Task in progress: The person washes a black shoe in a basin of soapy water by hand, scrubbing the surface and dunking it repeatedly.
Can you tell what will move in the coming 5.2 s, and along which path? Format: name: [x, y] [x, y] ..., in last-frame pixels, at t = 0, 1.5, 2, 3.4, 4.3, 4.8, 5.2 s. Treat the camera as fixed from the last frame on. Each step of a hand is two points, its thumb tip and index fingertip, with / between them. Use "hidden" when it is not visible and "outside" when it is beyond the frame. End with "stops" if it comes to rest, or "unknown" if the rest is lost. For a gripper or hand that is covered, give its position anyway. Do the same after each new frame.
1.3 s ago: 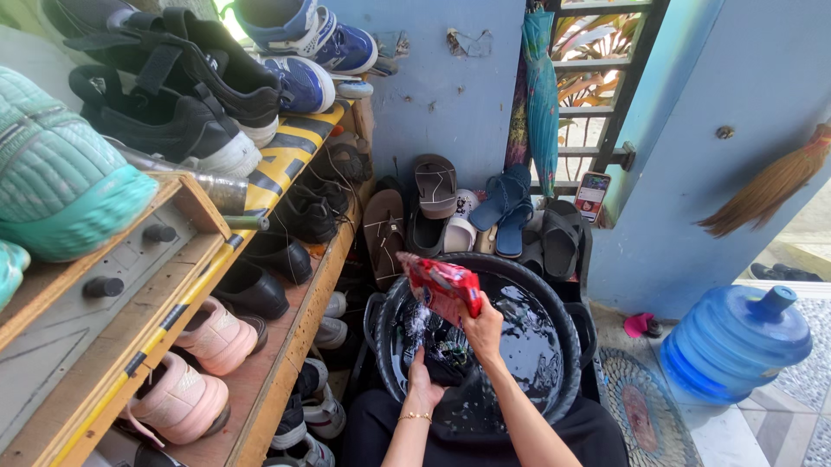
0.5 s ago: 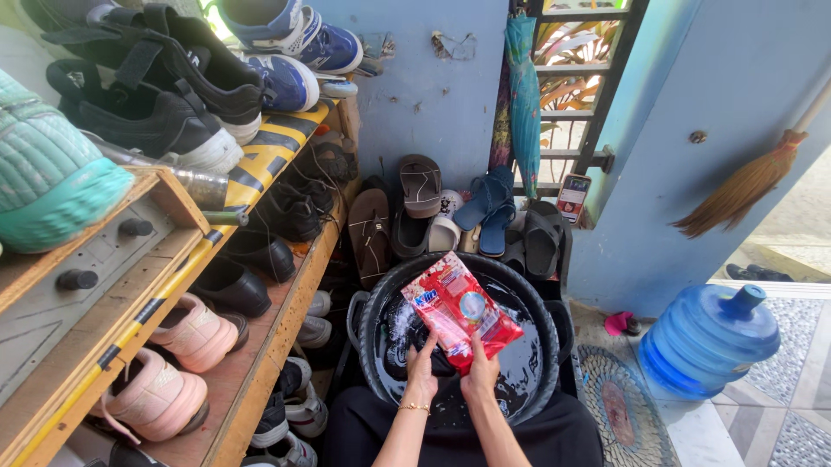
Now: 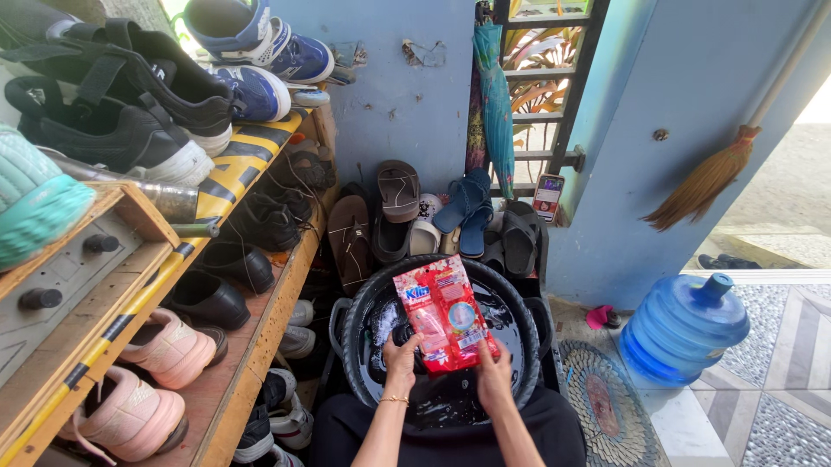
red detergent packet: [444, 315] [556, 275] [550, 305] [541, 305] stops
black shoe: hidden [435, 320] [436, 322] [433, 310] [451, 320] stops
green and black scrub brush: hidden [444, 335] [444, 335] [499, 347] [471, 323] [454, 309] [477, 292]
left hand: [423, 333]/[412, 322] [421, 324]/[432, 324] [417, 330]/[436, 327] [451, 339]/[423, 308] [441, 344]/[436, 325] stops
right hand: [484, 337]/[491, 329] [560, 238]/[564, 239] [561, 295]/[566, 295] [495, 339]/[500, 336] [444, 324]/[451, 325] [448, 325]/[453, 319] [446, 313]/[452, 309]

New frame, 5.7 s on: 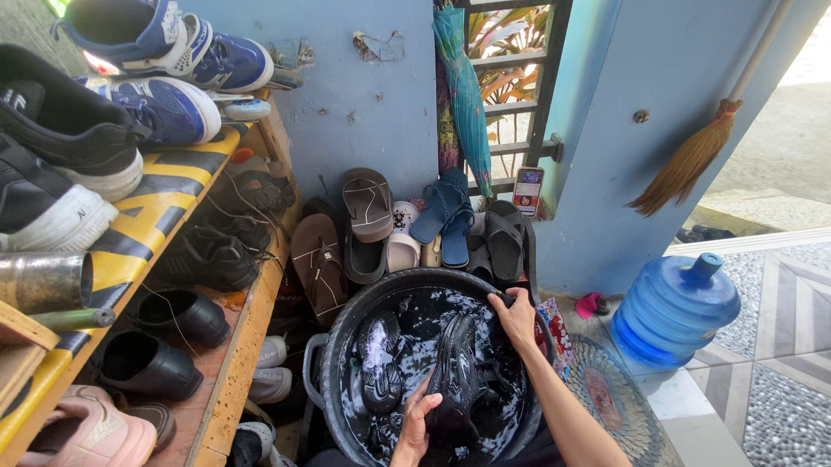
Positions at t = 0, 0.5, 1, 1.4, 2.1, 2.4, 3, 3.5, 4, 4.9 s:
green and black scrub brush: [508, 301] [457, 334] hidden hidden hidden [457, 342] [452, 335] [448, 328] [446, 328] hidden
left hand: [437, 398]/[441, 370] [445, 399]/[437, 369] [444, 402]/[438, 368] [442, 399]/[439, 368] [436, 389]/[437, 364] [415, 367]/[436, 368] [432, 377]/[454, 381] [427, 370]/[447, 371] [425, 375]/[445, 373] [422, 375]/[438, 367]
right hand: [492, 295]/[511, 291] [447, 342]/[451, 330] [452, 338]/[452, 326] [438, 346]/[435, 336] [439, 377]/[444, 357] [448, 344]/[459, 330] [442, 352]/[447, 334] [443, 337]/[445, 322] [438, 346]/[438, 328] [432, 372]/[430, 354]

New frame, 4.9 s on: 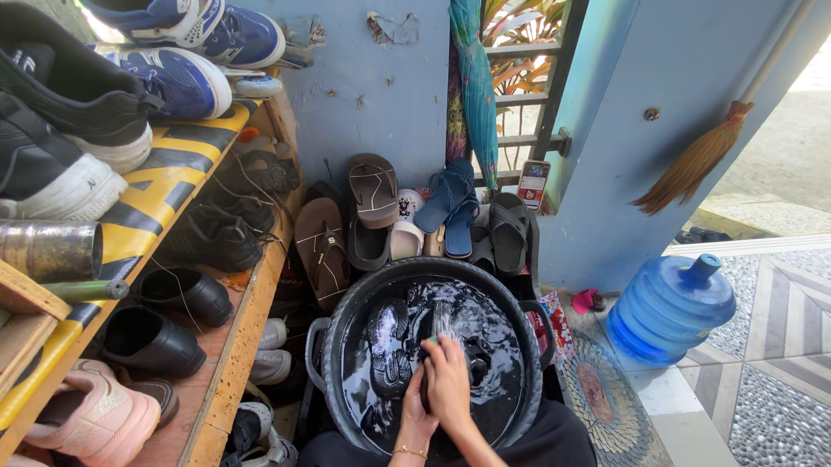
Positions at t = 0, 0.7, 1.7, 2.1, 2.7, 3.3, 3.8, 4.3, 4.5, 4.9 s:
black shoe: [443, 353] [445, 351] [450, 353] [452, 358] [446, 367] [447, 370] [448, 372] [458, 386] [458, 378] [464, 386]
green and black scrub brush: hidden [436, 359] [484, 315] [489, 328] [475, 348] [479, 345] [480, 330] [514, 318] hidden hidden
left hand: [419, 363]/[435, 355] [421, 367]/[438, 359] [421, 367]/[436, 361] [424, 370]/[438, 367] [466, 394]/[416, 358] [467, 401]/[433, 359] [469, 403]/[442, 366] [447, 387]/[434, 366] [434, 380]/[434, 365] [449, 376]/[444, 366]
right hand: [430, 360]/[427, 342] [430, 382]/[429, 359] [475, 310]/[485, 301] [470, 344]/[486, 311] [473, 373]/[472, 332] [473, 368]/[479, 333] [478, 345]/[486, 322] [500, 318]/[516, 313] [476, 365]/[489, 344] [482, 383]/[490, 351]

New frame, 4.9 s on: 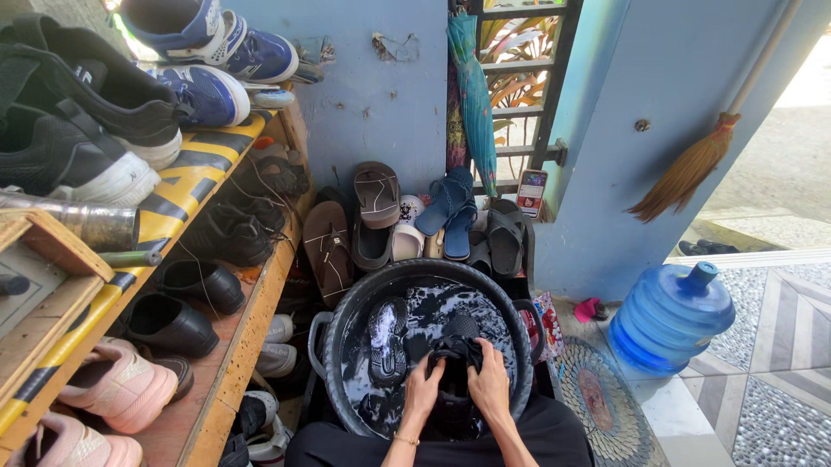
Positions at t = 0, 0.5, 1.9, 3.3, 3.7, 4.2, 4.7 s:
black shoe: [454, 370] [458, 367] [451, 360] [449, 360] [447, 344] [454, 367] [458, 363]
green and black scrub brush: hidden hidden hidden [461, 349] [448, 361] [456, 327] [469, 309]
left hand: [441, 361]/[437, 353] [445, 357]/[438, 348] [430, 354]/[442, 367] [423, 354]/[449, 351] [413, 348]/[446, 344] [408, 356]/[448, 349] [417, 360]/[456, 353]
right hand: [471, 367]/[479, 338] [469, 368]/[480, 342] [453, 362]/[462, 339] [456, 352]/[463, 327] [438, 374]/[450, 346] [450, 328]/[456, 311] [464, 302]/[465, 299]

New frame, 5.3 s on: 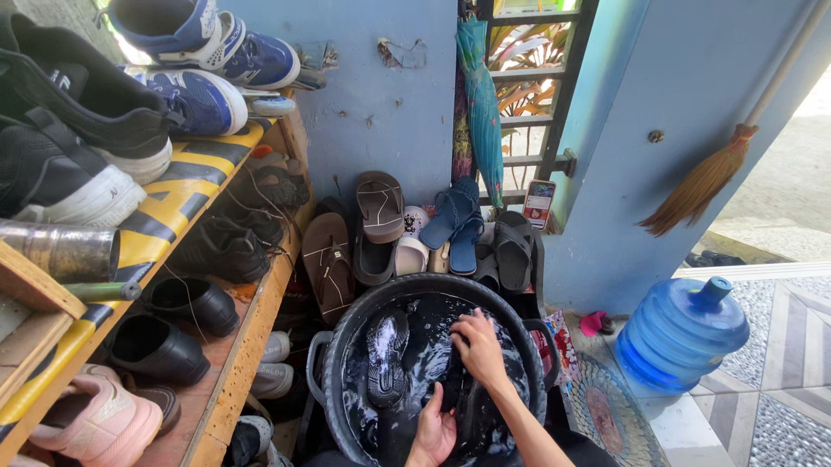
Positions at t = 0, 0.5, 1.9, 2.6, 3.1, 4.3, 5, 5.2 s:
black shoe: [471, 393] [461, 389] [456, 383] [454, 386] [454, 386] [452, 378] [452, 375] [452, 383]
green and black scrub brush: [464, 336] [489, 337] [476, 358] [473, 361] [482, 357] [493, 360] [475, 351] [473, 348]
left hand: [437, 384]/[458, 381] [443, 390]/[464, 381] [435, 386]/[450, 380] [452, 394]/[454, 385] [444, 398]/[447, 385] [448, 393]/[443, 378] [448, 391]/[451, 386] [452, 396]/[450, 397]
right hand: [453, 336]/[454, 328] [481, 328]/[489, 324] [462, 365]/[478, 345] [464, 376]/[472, 362] [466, 353]/[487, 335] [477, 357]/[478, 347] [454, 377]/[470, 349] [458, 364]/[465, 339]

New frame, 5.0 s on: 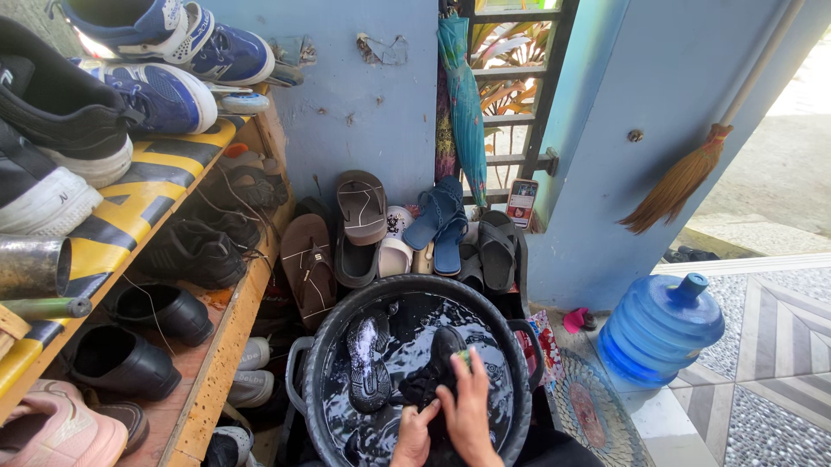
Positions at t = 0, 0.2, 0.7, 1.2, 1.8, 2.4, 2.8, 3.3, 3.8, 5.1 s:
black shoe: [441, 383] [441, 391] [440, 370] [442, 362] [433, 351] [439, 363] [434, 368] [433, 367] [432, 369] [446, 393]
green and black scrub brush: [464, 359] [462, 355] [449, 362] [461, 375] [463, 371] [479, 376] hidden hidden hidden [477, 354]
left hand: [438, 400]/[440, 393] [442, 404]/[440, 405] [421, 371]/[434, 375] [420, 357]/[438, 359] [414, 352]/[430, 349] [447, 388]/[439, 381] [428, 368]/[432, 385] [428, 369]/[423, 371] [428, 371]/[422, 370] [429, 383]/[428, 402]
right hand: [443, 386]/[459, 357] [447, 372]/[454, 347] [444, 377]/[446, 363] [456, 382]/[461, 364] [444, 386]/[470, 352] [468, 366]/[479, 362] [446, 353]/[455, 350] [446, 360]/[456, 347] [448, 359]/[455, 346] [475, 352]/[480, 336]

